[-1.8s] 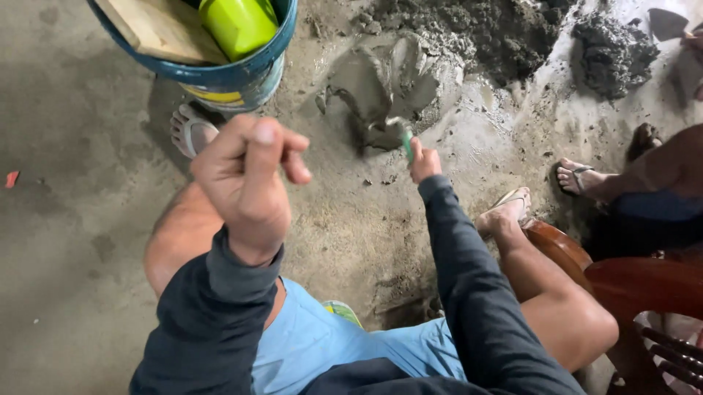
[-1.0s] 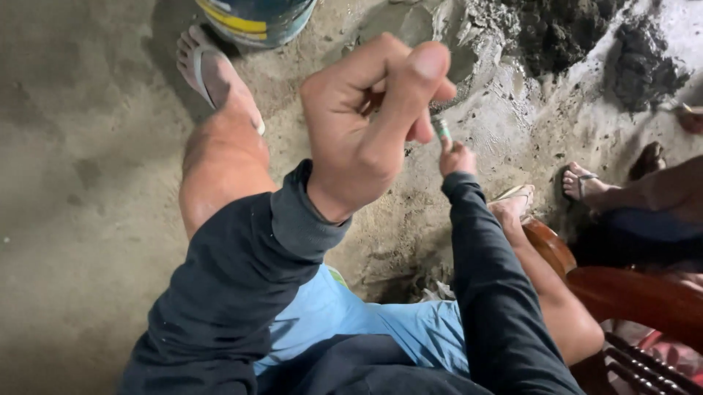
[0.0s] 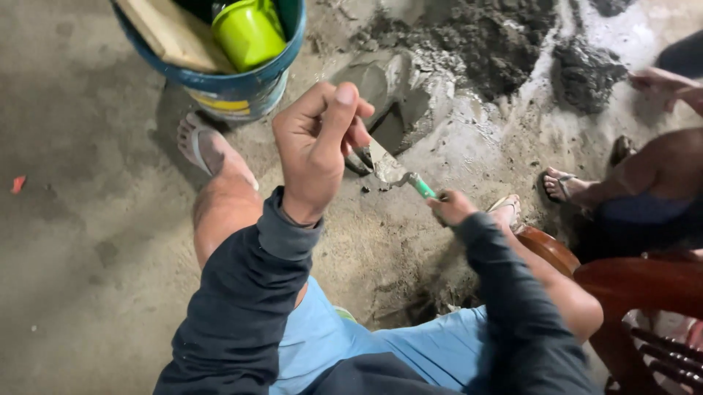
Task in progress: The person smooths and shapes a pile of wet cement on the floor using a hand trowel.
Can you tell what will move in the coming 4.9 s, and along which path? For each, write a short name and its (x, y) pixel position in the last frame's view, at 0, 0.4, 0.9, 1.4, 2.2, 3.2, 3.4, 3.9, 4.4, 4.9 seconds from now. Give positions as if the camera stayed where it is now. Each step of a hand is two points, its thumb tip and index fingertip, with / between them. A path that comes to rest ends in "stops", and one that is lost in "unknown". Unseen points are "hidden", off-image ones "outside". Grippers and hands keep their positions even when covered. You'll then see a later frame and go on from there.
hand trowel with green handle: (404, 177) (448, 170) (427, 175) (399, 155) (363, 154) (353, 151) (376, 101) (368, 136) (399, 81) (345, 120)
left hand: (349, 93)/(371, 118) (464, 187)/(441, 211) (429, 211)/(427, 215) (384, 170)/(367, 167) (338, 161)/(333, 156) (323, 154)/(324, 145) (330, 118)/(329, 109) (343, 148)/(342, 137) (370, 99)/(364, 91) (327, 137)/(319, 129)
right hand: (433, 200)/(435, 207) (466, 222)/(467, 194) (528, 221)/(565, 191) (667, 209)/outside (609, 208)/(633, 183) (615, 217)/(638, 198) (612, 214)/(631, 194) (598, 200)/(612, 183) (586, 207)/(593, 190) (574, 197)/(574, 178)

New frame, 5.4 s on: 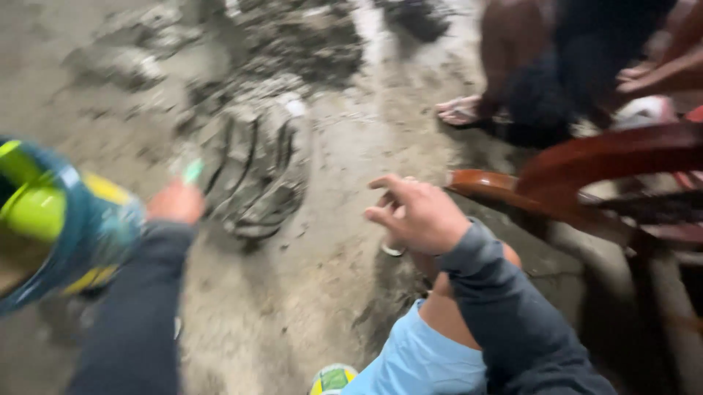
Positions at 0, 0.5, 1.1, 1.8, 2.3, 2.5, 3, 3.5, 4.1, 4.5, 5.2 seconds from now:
hand trowel with green handle: (198, 161) (234, 228) (247, 147) (226, 222) (297, 166) (280, 208) (253, 158) (303, 188) (225, 191) (219, 167) (219, 142)
left hand: (190, 196)/(183, 201) (220, 258)/(211, 245) (240, 181)/(236, 178) (210, 255)/(205, 253) (293, 192)/(283, 181) (268, 244)/(259, 223) (248, 197)/(242, 186) (297, 221)/(289, 209) (203, 234)/(201, 218) (215, 201)/(209, 197) (202, 187)/(202, 176)
right hand: (370, 219)/(370, 191) (373, 215)/(372, 187) (364, 224)/(365, 196) (375, 222)/(369, 192) (369, 217)/(371, 189) (370, 216)/(369, 188) (377, 212)/(377, 186) (366, 205)/(369, 180) (375, 211)/(372, 177) (377, 211)/(375, 176) (376, 214)/(374, 183)

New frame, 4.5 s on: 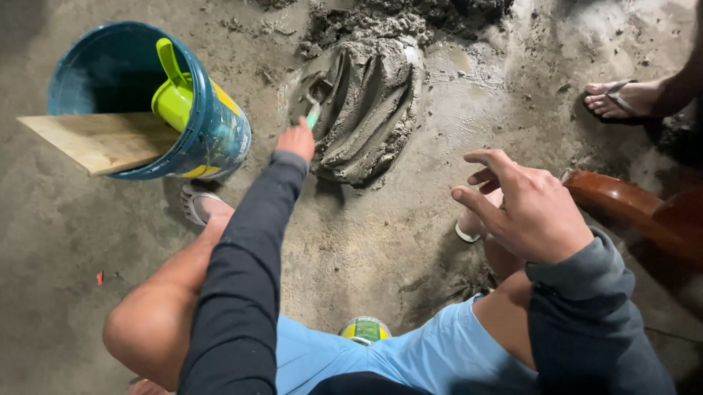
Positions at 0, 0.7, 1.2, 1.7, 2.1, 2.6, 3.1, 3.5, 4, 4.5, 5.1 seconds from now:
hand trowel with green handle: (315, 104) (320, 79) (337, 158) (343, 109) (382, 131) (330, 170) (376, 157) (321, 173) (373, 175) (337, 175) (408, 167)
left hand: (304, 137)/(300, 132) (295, 121)/(297, 110) (323, 189)/(322, 165) (311, 143)/(316, 136) (367, 157)/(368, 146) (300, 192)/(322, 166) (348, 186)/(353, 168) (294, 211)/(301, 182) (346, 203)/(351, 187) (316, 241)/(313, 206) (394, 251)/(385, 206)
right hand: (460, 197)/(472, 158) (458, 201)/(468, 166) (463, 201)/(475, 164) (469, 206)/(480, 170) (481, 199)/(492, 162) (483, 203)/(489, 169) (484, 205)/(492, 167) (486, 208)/(497, 169) (488, 203)/(495, 163) (474, 234)/(484, 185) (410, 205)/(391, 197)

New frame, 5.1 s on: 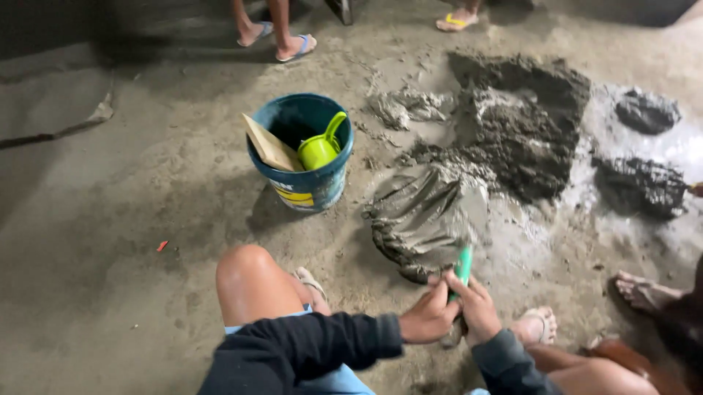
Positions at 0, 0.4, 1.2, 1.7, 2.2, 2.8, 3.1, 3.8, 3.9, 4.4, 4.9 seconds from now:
hand trowel with green handle: (466, 248) (460, 263) (426, 269) (431, 268) (429, 271) (404, 295) (407, 287) (405, 294) (406, 292) (400, 298) (403, 299)
left hand: (449, 296)/(446, 267) (368, 216)/(373, 198) (342, 218)/(345, 210) (346, 211)/(350, 202) (348, 189)/(352, 180) (313, 174)/(315, 166) (306, 176)/(308, 169) (307, 174)/(313, 179) (308, 175)/(313, 180) (314, 181)/(315, 183) (334, 184)/(339, 189)
right hand: (458, 279)/(443, 273) (438, 309)/(442, 303) (416, 305)/(421, 319) (416, 302)/(419, 314) (415, 305)/(418, 320) (405, 326)/(418, 333) (410, 319)/(419, 325) (406, 329)/(415, 333) (407, 327)/(415, 332) (402, 330)/(410, 333) (402, 330)/(411, 335)

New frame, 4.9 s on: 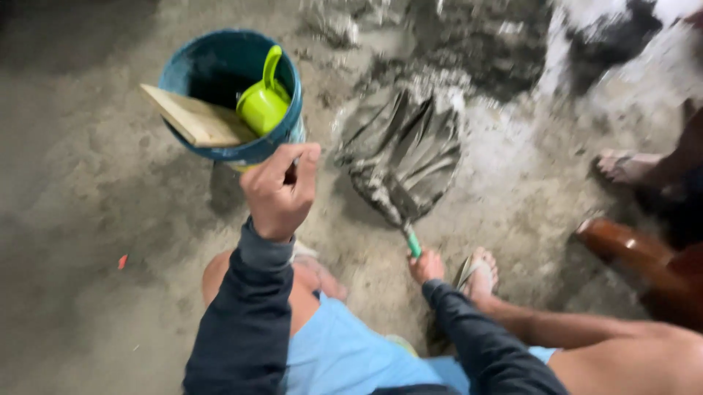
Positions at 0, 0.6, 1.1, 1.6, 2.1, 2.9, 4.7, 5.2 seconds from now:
hand trowel with green handle: (406, 225) (410, 240) (383, 201) (408, 144) (365, 212) (378, 173) (394, 228) (400, 226)
left hand: (313, 144)/(320, 148) (326, 116)/(330, 120) (334, 124)/(339, 131) (339, 134)/(339, 139) (330, 132)/(330, 137) (319, 127)/(323, 133) (337, 381)/outside unknown
right hand: (411, 256)/(420, 257) (429, 265)/(440, 263) (390, 221)/(401, 223) (417, 168)/(428, 176) (372, 239)/(386, 237) (381, 194)/(391, 205) (421, 254)/(423, 235) (421, 253)/(421, 242)

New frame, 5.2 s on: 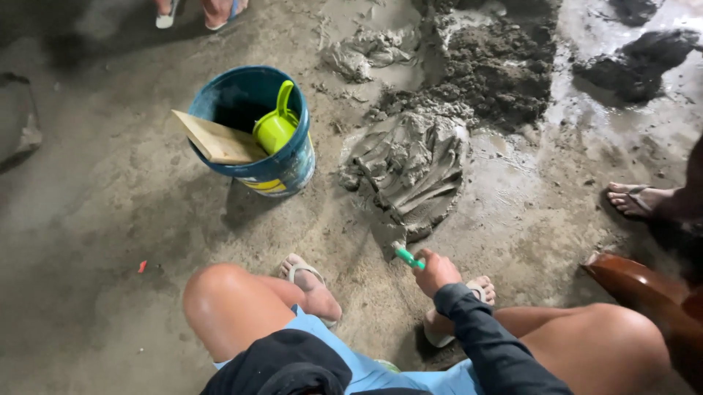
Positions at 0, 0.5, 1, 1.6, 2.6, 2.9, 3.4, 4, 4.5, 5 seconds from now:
hand trowel with green handle: (397, 246) (396, 236) (389, 244) (387, 250) (390, 257) (389, 233) (403, 231) (414, 219) (415, 227) (408, 243)
right hand: (414, 271)/(415, 261) (419, 255)/(414, 247) (415, 270)/(410, 258) (403, 280)/(412, 277) (407, 285)/(410, 287) (403, 268)/(405, 261) (409, 262)/(411, 261) (414, 250)/(426, 245) (418, 249)/(428, 255) (417, 264)/(426, 270)

